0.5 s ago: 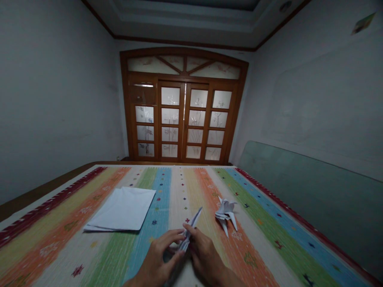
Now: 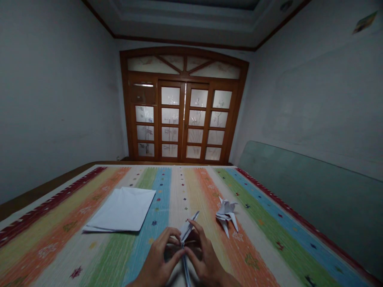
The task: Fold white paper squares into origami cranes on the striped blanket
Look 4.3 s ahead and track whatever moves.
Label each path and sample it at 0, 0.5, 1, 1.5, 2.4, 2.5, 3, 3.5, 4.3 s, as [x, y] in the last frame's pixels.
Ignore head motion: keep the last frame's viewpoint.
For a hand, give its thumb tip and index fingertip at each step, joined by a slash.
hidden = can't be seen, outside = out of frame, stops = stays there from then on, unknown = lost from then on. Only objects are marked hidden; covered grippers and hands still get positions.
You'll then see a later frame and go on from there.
folded white origami paper: [185, 239] [183, 240] [181, 239] [180, 241] [178, 241] [177, 241] [181, 248] [184, 253] [185, 256]
left hand: [186, 248]/[184, 240] [184, 247]/[181, 232] [183, 244]/[177, 227] [183, 244]/[176, 226] [181, 243]/[177, 225] [181, 244]/[176, 225] [175, 246]/[172, 221] [175, 254]/[178, 229] [174, 246]/[178, 230]
right hand: [184, 249]/[188, 222] [185, 251]/[187, 223] [182, 255]/[185, 223] [184, 251]/[184, 224] [184, 254]/[178, 231] [185, 252]/[178, 232] [193, 241]/[187, 228] [190, 246]/[184, 239] [195, 245]/[185, 239]

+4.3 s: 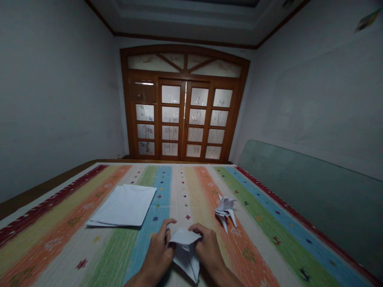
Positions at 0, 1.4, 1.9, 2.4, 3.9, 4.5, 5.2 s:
folded white origami paper: [186, 250] [182, 241] [180, 242] [180, 244] [186, 248] [186, 250] [182, 251]
left hand: [174, 241]/[178, 226] [165, 248]/[178, 223] [167, 240]/[176, 224] [171, 231]/[175, 234] [176, 238]/[178, 227] [178, 247]/[180, 227] [177, 238]/[176, 236]
right hand: [194, 240]/[185, 235] [194, 238]/[189, 229] [195, 242]/[186, 229] [190, 233]/[188, 239] [196, 231]/[193, 237] [194, 232]/[192, 238] [193, 228]/[186, 227]

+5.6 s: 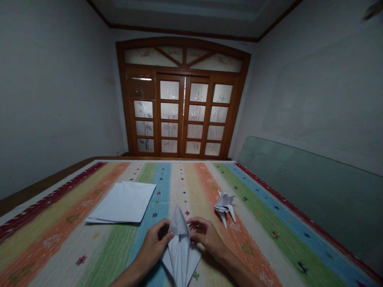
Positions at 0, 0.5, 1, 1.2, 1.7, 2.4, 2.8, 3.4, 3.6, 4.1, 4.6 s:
folded white origami paper: [180, 248] [181, 253] [181, 261] [181, 260] [180, 260] [182, 261] [181, 261] [181, 247] [180, 240] [180, 229] [180, 235]
left hand: [177, 234]/[175, 234] [176, 241]/[176, 241] [170, 248]/[176, 247] [168, 251]/[178, 251] [167, 257]/[176, 261] [180, 279]/[187, 243] [178, 267]/[186, 243] [175, 237]/[175, 215] [173, 230]/[174, 224] [165, 232]/[173, 235] [175, 251]/[182, 250]
right hand: [187, 238]/[186, 225] [187, 245]/[182, 235] [192, 247]/[184, 246] [193, 248]/[183, 250] [193, 253]/[182, 254] [187, 253]/[188, 239] [188, 253]/[186, 239] [187, 232]/[185, 224] [189, 228]/[187, 224] [194, 234]/[188, 239] [180, 256]/[177, 259]

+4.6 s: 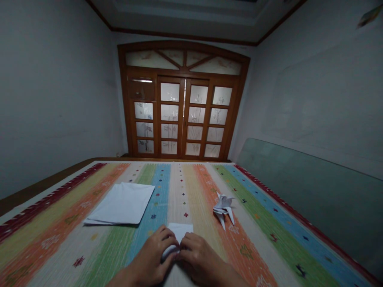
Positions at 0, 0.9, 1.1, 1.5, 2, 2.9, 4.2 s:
folded white origami paper: [178, 237] [182, 241] [182, 243] [182, 244] [183, 244] [181, 245] [179, 247]
left hand: [173, 253]/[180, 252] [171, 243]/[175, 250] [173, 251]/[177, 248] [176, 261]/[177, 251] [174, 253]/[178, 251] [166, 248]/[178, 243] [170, 235]/[177, 220]
right hand: [178, 258]/[175, 261] [195, 233]/[187, 229] [193, 236]/[186, 232] [192, 238]/[186, 237] [198, 243]/[184, 238] [197, 241]/[184, 236] [188, 235]/[182, 225]

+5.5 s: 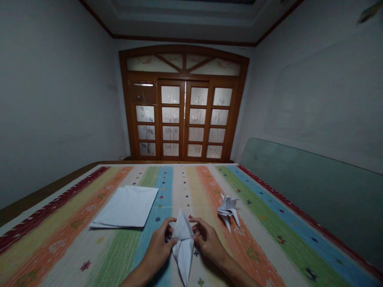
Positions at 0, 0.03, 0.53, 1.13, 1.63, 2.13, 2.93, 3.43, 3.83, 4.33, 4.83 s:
folded white origami paper: [183, 245] [183, 245] [184, 247] [185, 249] [184, 249] [184, 249] [181, 248] [183, 252] [183, 253] [181, 244] [177, 240]
left hand: [175, 241]/[178, 223] [175, 241]/[178, 224] [178, 235]/[178, 234] [178, 241]/[179, 233] [177, 241]/[180, 234] [178, 242]/[181, 235] [178, 239]/[179, 238] [179, 240]/[180, 235] [177, 240]/[181, 233] [172, 235]/[177, 233] [169, 230]/[169, 223]
right hand: [191, 237]/[188, 223] [191, 238]/[187, 223] [192, 243]/[187, 226] [194, 245]/[186, 236] [193, 244]/[186, 236] [191, 246]/[186, 238] [187, 244]/[187, 244] [187, 241]/[187, 243] [191, 250]/[186, 233] [184, 253]/[186, 251] [190, 257]/[186, 256]

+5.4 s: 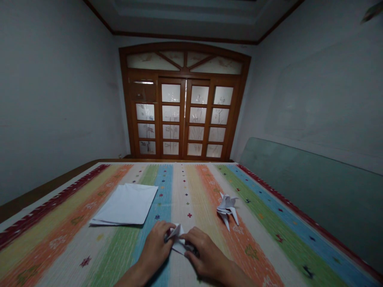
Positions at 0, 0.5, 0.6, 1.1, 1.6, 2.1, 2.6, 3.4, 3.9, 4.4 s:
left hand: [170, 238]/[177, 232] [177, 248]/[184, 235] [177, 250]/[184, 236] [179, 255]/[188, 247] [177, 254]/[186, 249] [173, 245]/[182, 243] [175, 251]/[182, 237] [170, 248]/[176, 232] [173, 246]/[176, 251] [173, 248]/[173, 233]
right hand: [189, 256]/[180, 247] [192, 258]/[189, 257] [195, 257]/[192, 257] [197, 253]/[192, 251] [195, 260]/[191, 258] [199, 234]/[194, 239] [193, 238]/[189, 236] [191, 245]/[188, 236] [196, 248]/[185, 249] [190, 247]/[188, 236]

